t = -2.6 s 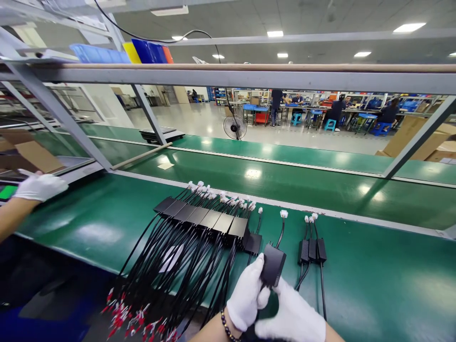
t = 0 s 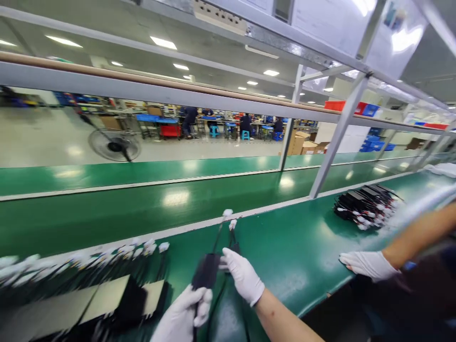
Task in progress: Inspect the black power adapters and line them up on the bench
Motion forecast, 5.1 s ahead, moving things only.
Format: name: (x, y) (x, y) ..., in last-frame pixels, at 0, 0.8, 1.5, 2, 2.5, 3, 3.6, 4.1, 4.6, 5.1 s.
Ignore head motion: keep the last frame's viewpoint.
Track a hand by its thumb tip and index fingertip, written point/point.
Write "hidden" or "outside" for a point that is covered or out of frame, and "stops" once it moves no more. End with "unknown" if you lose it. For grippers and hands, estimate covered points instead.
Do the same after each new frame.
black power adapter with cables: (206, 273) (201, 290) (208, 300) (199, 305) (196, 308) (199, 307) (202, 303) (181, 294) (150, 291) (157, 293)
left hand: (208, 289)/(204, 294) (207, 309)/(204, 275) (211, 329)/(216, 297) (211, 324)/(212, 306) (205, 315)/(206, 308) (209, 318)/(206, 315) (207, 340)/(208, 287) outside/(160, 321) outside/(137, 339) (223, 297)/(212, 270)
right hand: (228, 257)/(221, 251) (189, 315)/(212, 256) (222, 260)/(213, 258) (204, 301)/(213, 264) (201, 306)/(204, 275) (212, 269)/(205, 265) (208, 267)/(204, 275) (179, 261)/(189, 272) (152, 264)/(161, 264) (229, 231)/(227, 234)

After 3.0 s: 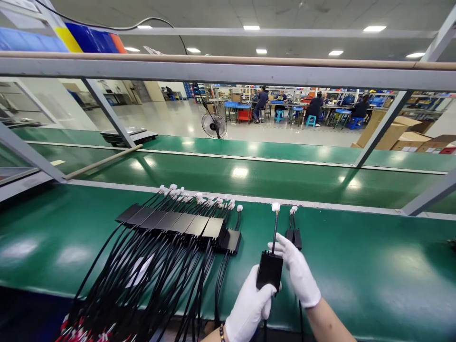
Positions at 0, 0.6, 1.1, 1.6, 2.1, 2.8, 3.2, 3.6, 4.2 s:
black power adapter with cables: (269, 271) (273, 269) (254, 251) (231, 237) (236, 241) stops
black power adapter with cables: (289, 237) (289, 237) (289, 237) (289, 237) (289, 237) (266, 247) (265, 254) (272, 250) (273, 259)
left hand: (276, 284)/(272, 279) (272, 299)/(275, 258) (243, 292)/(237, 262) (212, 283)/(223, 264) (283, 272)/(274, 244) (271, 267)/(269, 264) (266, 264)/(261, 263) (271, 269)/(263, 248) (273, 273)/(273, 271)
right hand: (283, 246)/(273, 238) (280, 243)/(274, 247) (253, 226)/(259, 237) (233, 218)/(237, 221) (295, 217)/(292, 219) (273, 255)/(277, 238) (285, 235)/(290, 226) (262, 261)/(275, 230) (275, 259)/(278, 231)

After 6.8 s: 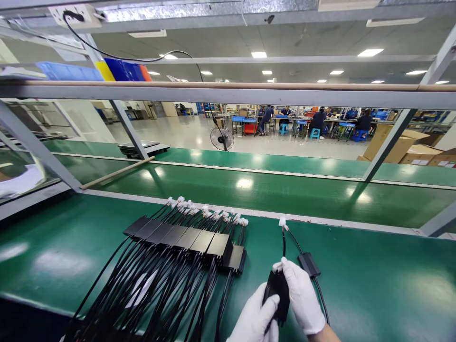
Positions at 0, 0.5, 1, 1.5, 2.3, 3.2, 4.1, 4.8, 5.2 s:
black power adapter with cables: (276, 295) (282, 284) (238, 257) (233, 254) stops
black power adapter with cables: (309, 265) (309, 265) (309, 265) (309, 265) (278, 276) (283, 296) (289, 306) (291, 307) (289, 303)
left hand: (278, 291)/(283, 284) (281, 299)/(276, 273) (227, 306)/(229, 289) (211, 314)/(213, 294) (280, 311)/(283, 298) (286, 320)/(287, 297) (296, 331)/(293, 312) (298, 333)/(296, 310) (297, 328)/(293, 311)
right hand: (284, 259)/(276, 271) (287, 253)/(278, 263) (241, 229)/(243, 242) (268, 227)/(268, 224) (289, 261)/(273, 252) (295, 277)/(286, 261) (296, 294)/(287, 276) (285, 291)/(288, 284) (280, 293)/(286, 277)

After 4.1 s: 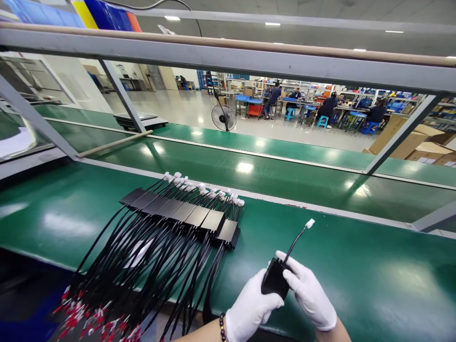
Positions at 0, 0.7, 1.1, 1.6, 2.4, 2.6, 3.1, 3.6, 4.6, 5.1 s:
black power adapter with cables: (276, 280) (278, 282) (276, 278) (281, 282) (281, 277) (295, 275) (295, 277) (291, 267) (296, 274) (302, 269)
left hand: (280, 302)/(279, 286) (281, 303)/(282, 284) (281, 299)/(279, 285) (277, 310)/(281, 287) (272, 305)/(284, 273) (278, 310)/(285, 266) (284, 319)/(295, 284) (282, 310)/(290, 278) (291, 332)/outside (292, 324)/(293, 335)
right hand: (284, 271)/(277, 255) (274, 268)/(277, 262) (269, 269)/(276, 255) (292, 251)/(284, 256) (298, 254)/(290, 256) (311, 247)/(305, 255) (306, 244)/(298, 246) (298, 239)/(293, 242) (286, 246)/(288, 258) (296, 241)/(300, 250)

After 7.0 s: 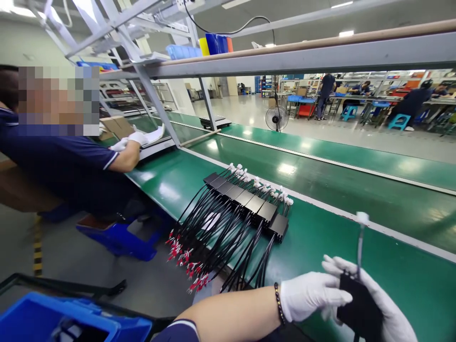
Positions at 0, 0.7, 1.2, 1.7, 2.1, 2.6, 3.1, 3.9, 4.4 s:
black power adapter with cables: (360, 307) (297, 277) (298, 285) (298, 281) (301, 282) (299, 287) (301, 286) (307, 295) (305, 293)
left hand: (358, 303)/(352, 306) (297, 270)/(297, 271) (295, 286)/(294, 280) (294, 278)/(299, 280) (291, 275)/(300, 279) (289, 279)/(300, 285) (291, 280)/(294, 274) (299, 280)/(307, 294) (300, 280)/(305, 292)
right hand: (365, 276)/(340, 261) (309, 297)/(309, 293) (322, 289)/(317, 298) (334, 274)/(319, 299) (328, 288)/(323, 303) (329, 300)/(320, 302) (331, 307)/(327, 295) (337, 332)/(337, 321) (328, 315)/(334, 327)

